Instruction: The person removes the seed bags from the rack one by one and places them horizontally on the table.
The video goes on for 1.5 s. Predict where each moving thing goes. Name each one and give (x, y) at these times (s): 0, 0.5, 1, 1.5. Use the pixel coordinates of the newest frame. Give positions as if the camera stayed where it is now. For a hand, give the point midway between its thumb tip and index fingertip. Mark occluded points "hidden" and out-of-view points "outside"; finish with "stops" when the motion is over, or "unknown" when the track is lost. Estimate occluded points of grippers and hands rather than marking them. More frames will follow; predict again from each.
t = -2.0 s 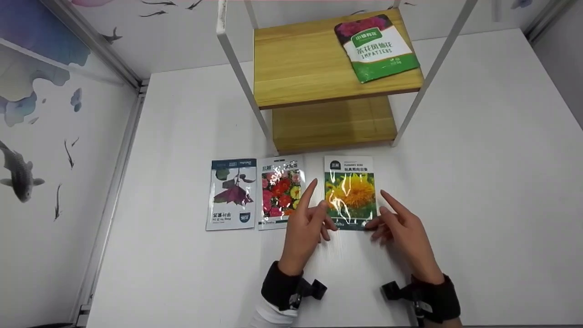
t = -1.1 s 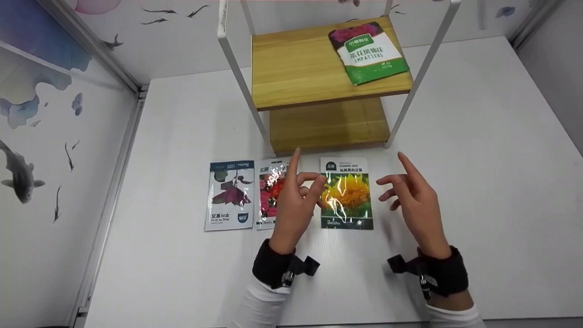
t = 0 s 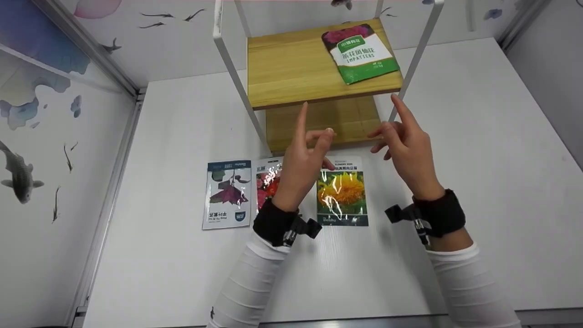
left hand: (323, 119) (333, 106) (349, 97) (362, 83)
right hand: (391, 112) (387, 88) (385, 77) (389, 68)

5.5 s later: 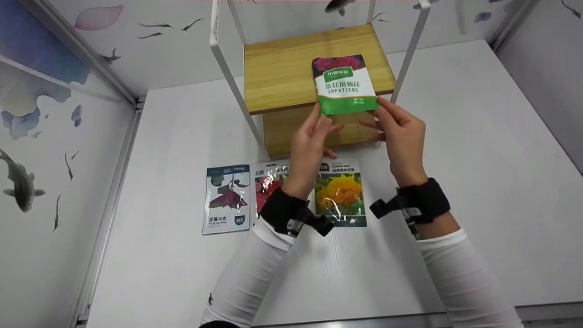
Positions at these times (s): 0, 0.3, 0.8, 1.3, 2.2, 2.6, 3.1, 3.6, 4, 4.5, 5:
green and white impatiens seed bag: (344, 85) (343, 88) (346, 98) (344, 104) (351, 124) (360, 133) (375, 147) (384, 155) (391, 161) (393, 168) (393, 175)
left hand: (328, 110) (328, 117) (332, 130) (332, 139) (339, 166) (347, 180) (364, 194) (374, 203) (382, 207) (386, 213) (389, 217)
right hand: (380, 105) (378, 113) (381, 124) (378, 134) (387, 156) (397, 165) (414, 177) (422, 186) (426, 193) (430, 198) (425, 199)

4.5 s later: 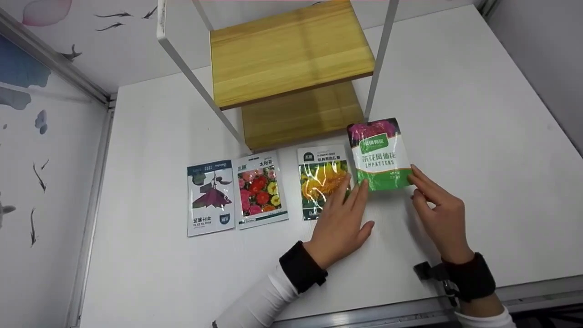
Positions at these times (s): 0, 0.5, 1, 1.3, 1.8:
green and white impatiens seed bag: (379, 155) (379, 161) (377, 168) stops
right hand: (418, 184) (413, 185) (408, 189) stops

